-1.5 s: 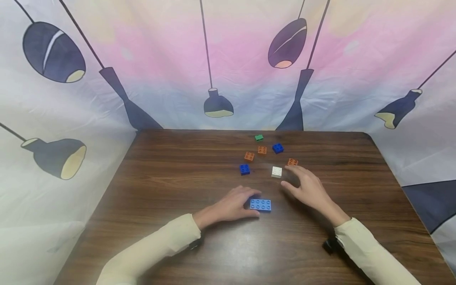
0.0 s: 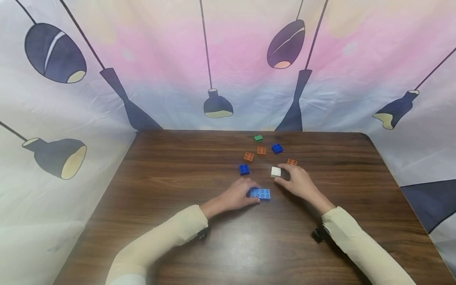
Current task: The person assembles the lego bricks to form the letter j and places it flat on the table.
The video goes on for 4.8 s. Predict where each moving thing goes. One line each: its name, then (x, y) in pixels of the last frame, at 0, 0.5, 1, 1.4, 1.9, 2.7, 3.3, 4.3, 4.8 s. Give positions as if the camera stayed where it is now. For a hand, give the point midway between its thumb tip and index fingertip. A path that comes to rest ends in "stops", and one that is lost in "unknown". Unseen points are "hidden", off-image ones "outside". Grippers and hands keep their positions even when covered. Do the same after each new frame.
white 2x2 lego brick: (276, 172) (276, 172) (276, 172) (276, 172) (277, 172) (274, 181) (271, 185) stops
right hand: (271, 172) (271, 172) (271, 173) (270, 173) (271, 172) (267, 182) (265, 186) stops

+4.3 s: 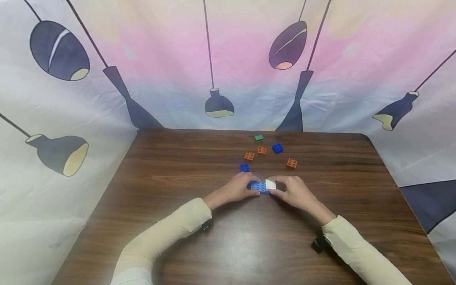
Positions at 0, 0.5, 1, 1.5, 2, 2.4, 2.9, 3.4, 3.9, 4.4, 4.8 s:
left hand: (256, 189) (256, 189) (256, 189) (256, 189) (256, 189) (253, 184) (242, 167) (243, 168) (243, 169) (243, 168) (245, 173)

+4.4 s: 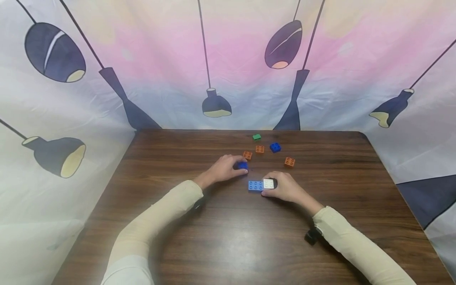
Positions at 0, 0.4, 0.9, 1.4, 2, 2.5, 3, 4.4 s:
dark blue 2x2 lego brick: (243, 165) (244, 171) (246, 178) (248, 181) stops
left hand: (241, 167) (243, 172) (245, 181) (247, 184) (247, 185) (248, 185) (247, 185) (254, 185)

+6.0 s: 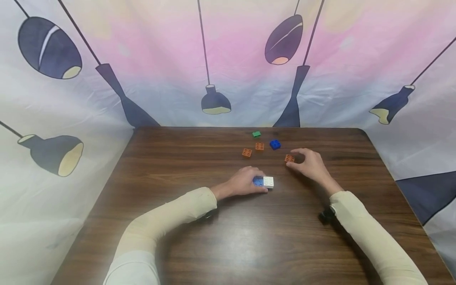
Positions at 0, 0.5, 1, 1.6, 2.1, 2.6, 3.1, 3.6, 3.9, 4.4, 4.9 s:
orange 2x2 lego brick: (289, 158) (290, 158) (289, 158) (281, 160) (276, 165) (273, 171) (271, 177) stops
right hand: (284, 158) (284, 159) (283, 159) (274, 161) (269, 166) (265, 173) (263, 177) (262, 180) stops

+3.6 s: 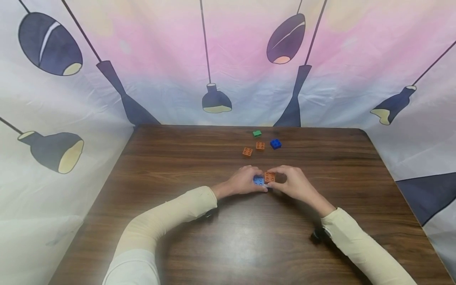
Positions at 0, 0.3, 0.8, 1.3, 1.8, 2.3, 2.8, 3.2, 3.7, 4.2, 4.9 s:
right hand: (262, 179) (262, 179) (262, 180) (262, 180) (263, 178) (269, 158) (272, 148) (272, 144) stops

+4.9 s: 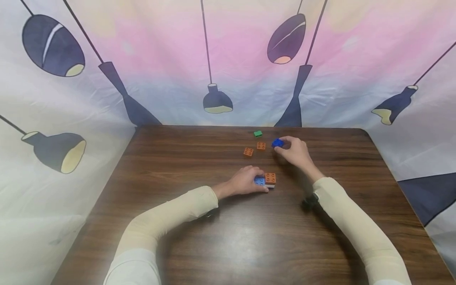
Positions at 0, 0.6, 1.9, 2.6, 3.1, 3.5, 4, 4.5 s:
dark blue 2x2 lego brick: (278, 143) (278, 152) (272, 173) stops
right hand: (273, 143) (272, 153) (266, 174) (265, 175) (265, 176) (265, 177) (265, 177) (269, 168)

